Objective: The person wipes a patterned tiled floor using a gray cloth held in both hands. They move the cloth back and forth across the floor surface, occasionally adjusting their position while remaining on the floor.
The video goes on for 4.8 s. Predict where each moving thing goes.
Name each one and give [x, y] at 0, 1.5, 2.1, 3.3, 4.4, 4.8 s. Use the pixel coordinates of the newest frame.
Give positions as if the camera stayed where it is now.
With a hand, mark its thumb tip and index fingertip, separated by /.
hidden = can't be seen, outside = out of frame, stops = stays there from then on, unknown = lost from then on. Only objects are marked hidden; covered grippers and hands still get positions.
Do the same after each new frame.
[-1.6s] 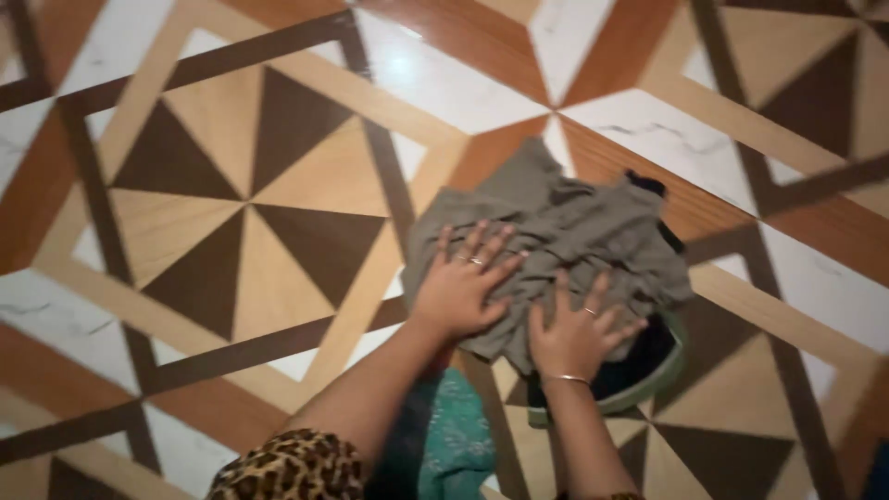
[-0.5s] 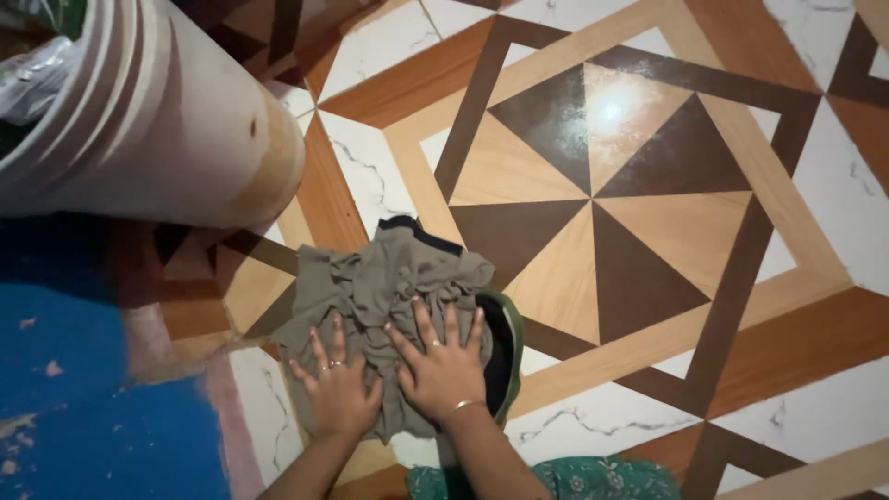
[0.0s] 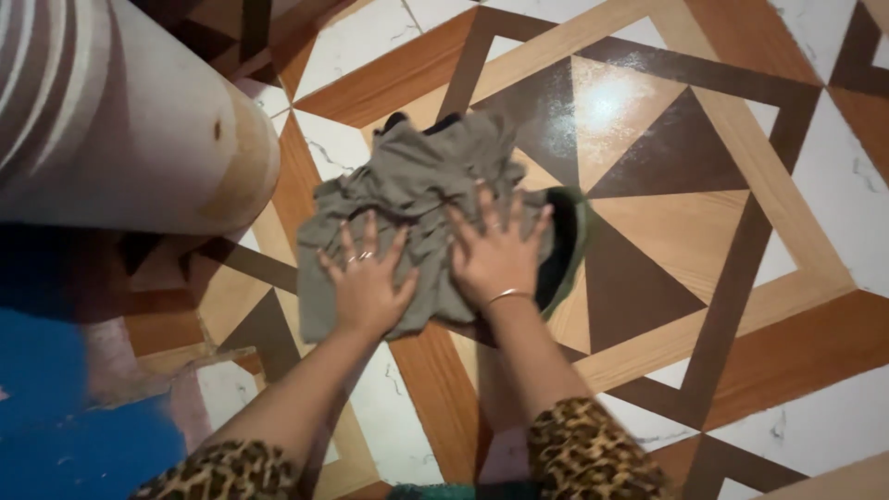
gray cloth with dark trim: [428, 225] [457, 247] [705, 178] outside [558, 275] [797, 324]
left hand: [415, 273]/[404, 227] [440, 283]/[440, 249] [675, 215]/[683, 164] outside [524, 280]/[528, 246] [751, 323]/[772, 287]
right hand: [453, 242]/[451, 208] [469, 287]/[473, 238] [715, 211]/[745, 169] outside [570, 332]/[587, 294] [816, 367]/[849, 340]

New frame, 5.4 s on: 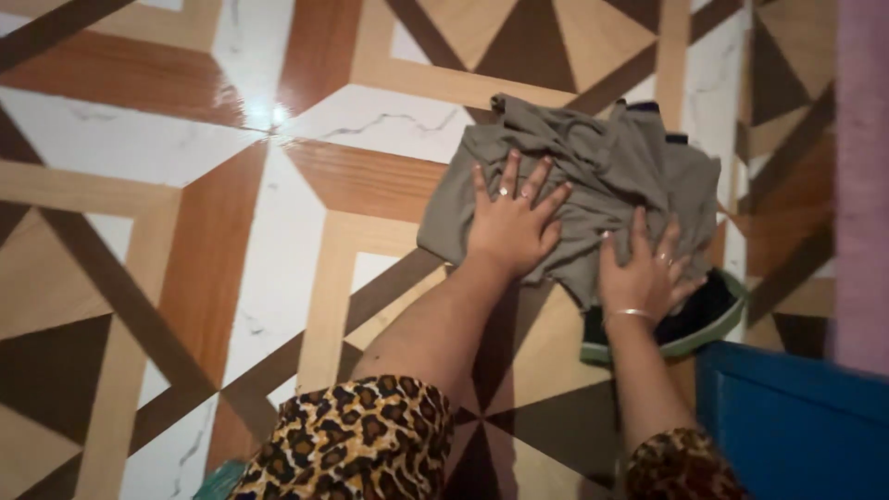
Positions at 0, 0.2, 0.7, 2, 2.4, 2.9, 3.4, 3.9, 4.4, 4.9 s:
gray cloth with dark trim: [586, 208] [610, 250] [594, 318] [160, 240] [6, 384] [92, 403] [386, 292] [428, 302] [255, 278] [22, 468]
left hand: [558, 226]/[566, 184] [586, 275]/[599, 233] [565, 325]/[590, 302] [137, 275]/[121, 234] [5, 422]/outside [106, 439]/[75, 415] [372, 328]/[360, 288] [398, 346]/[396, 303] [236, 335]/[219, 293] outside/[7, 491]
right hand: [606, 238]/[641, 209] [614, 288]/[658, 261] [570, 346]/[613, 339] [181, 296]/[179, 238] [44, 437]/[13, 385] [146, 413]/[122, 376] [416, 320]/[427, 274] [446, 331]/[448, 283] [288, 318]/[269, 270] outside/[4, 474]

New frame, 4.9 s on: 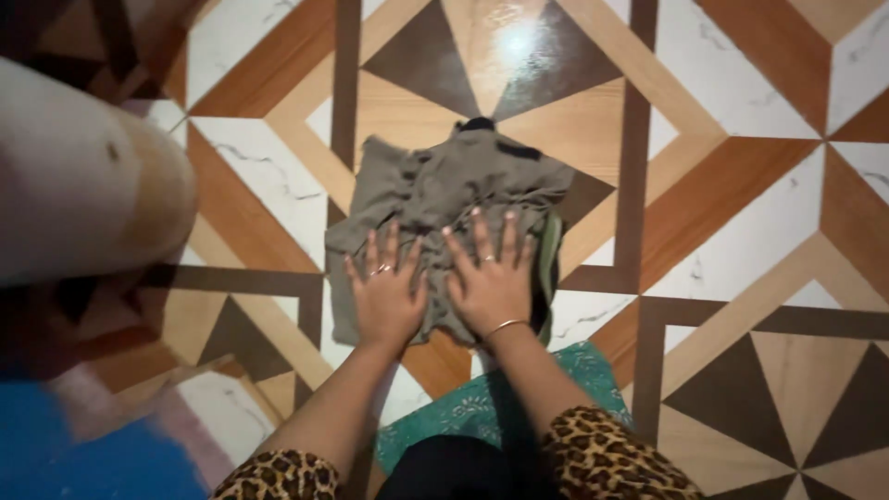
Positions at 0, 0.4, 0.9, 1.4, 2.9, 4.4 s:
gray cloth with dark trim: [444, 233] [357, 284] [459, 216] [725, 275] [515, 189] [298, 257]
left hand: [425, 276]/[419, 239] [359, 338]/[337, 301] [443, 260]/[422, 218] [688, 299]/[702, 248] [487, 225]/[489, 183] [293, 295]/[254, 270]
right hand: [451, 277]/[448, 232] [383, 322]/[363, 288] [483, 240]/[478, 196] [735, 309]/[764, 270] [512, 234]/[523, 195] [326, 286]/[302, 260]

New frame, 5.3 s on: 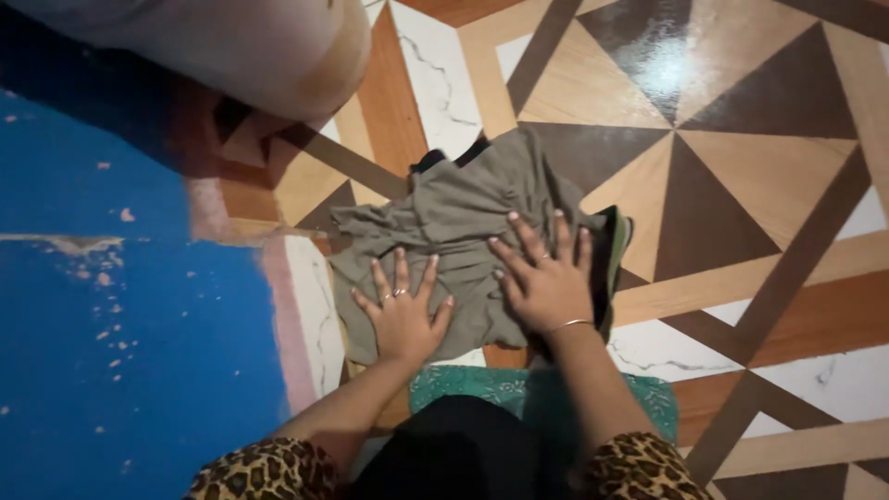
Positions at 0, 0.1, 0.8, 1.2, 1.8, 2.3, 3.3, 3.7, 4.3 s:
gray cloth with dark trim: [469, 250] [502, 237] [853, 403] outside outside [721, 292] outside outside outside
left hand: [450, 299]/[433, 256] [476, 284]/[464, 239] [796, 423]/[838, 380] outside [801, 487]/[853, 482] [662, 291]/[698, 258] outside outside outside
right hand: [500, 275]/[493, 242] [533, 265]/[531, 231] [846, 446]/[883, 427] outside [750, 498]/outside [663, 322]/[714, 297] outside outside outside

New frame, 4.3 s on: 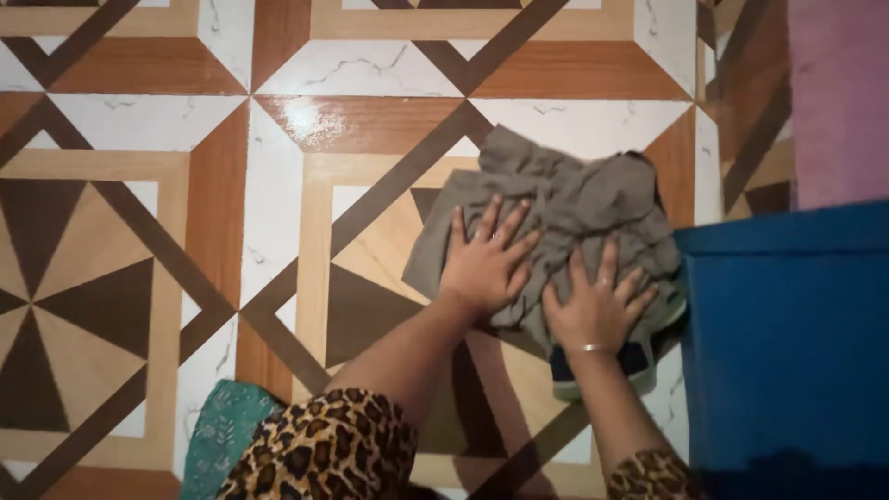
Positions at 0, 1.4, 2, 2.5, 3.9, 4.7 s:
gray cloth with dark trim: [553, 250] [281, 234] [198, 343] [458, 297] [212, 167] [223, 295]
left hand: [529, 266]/[539, 231] [254, 278]/[236, 233] [209, 374]/[186, 352] [431, 338]/[429, 297] [196, 210]/[177, 173] [225, 332]/[203, 305]
right hand: [548, 286]/[577, 246] [294, 273]/[291, 224] [227, 367]/[203, 334] [483, 342]/[489, 295] [244, 202]/[241, 160] [253, 318]/[237, 277]

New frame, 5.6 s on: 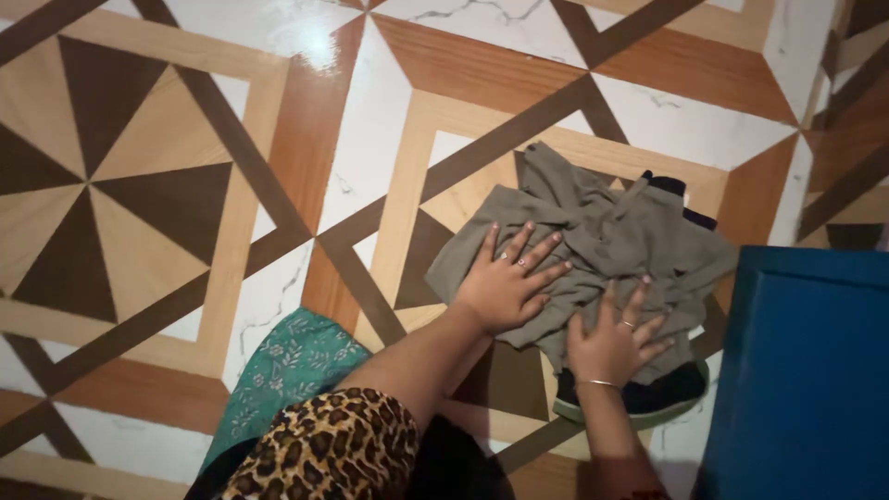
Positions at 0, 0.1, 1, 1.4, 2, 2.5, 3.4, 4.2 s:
gray cloth with dark trim: [590, 271] [565, 271] [332, 274] [321, 335] outside outside outside outside
green floral cloth: [289, 368] [289, 368] [289, 368] [289, 368] [289, 368] [289, 368] outside outside
left hand: [546, 298]/[568, 264] [524, 294]/[545, 260] [376, 299]/[375, 261] [374, 289]/[369, 250] [393, 375]/[380, 339] [438, 448]/[434, 410] [341, 444]/[340, 438] outside
right hand: [577, 315]/[612, 281] [553, 309]/[582, 280] [405, 299]/[415, 252] [402, 290]/[413, 244] [414, 352]/[417, 309] [501, 448]/[512, 417] outside outside

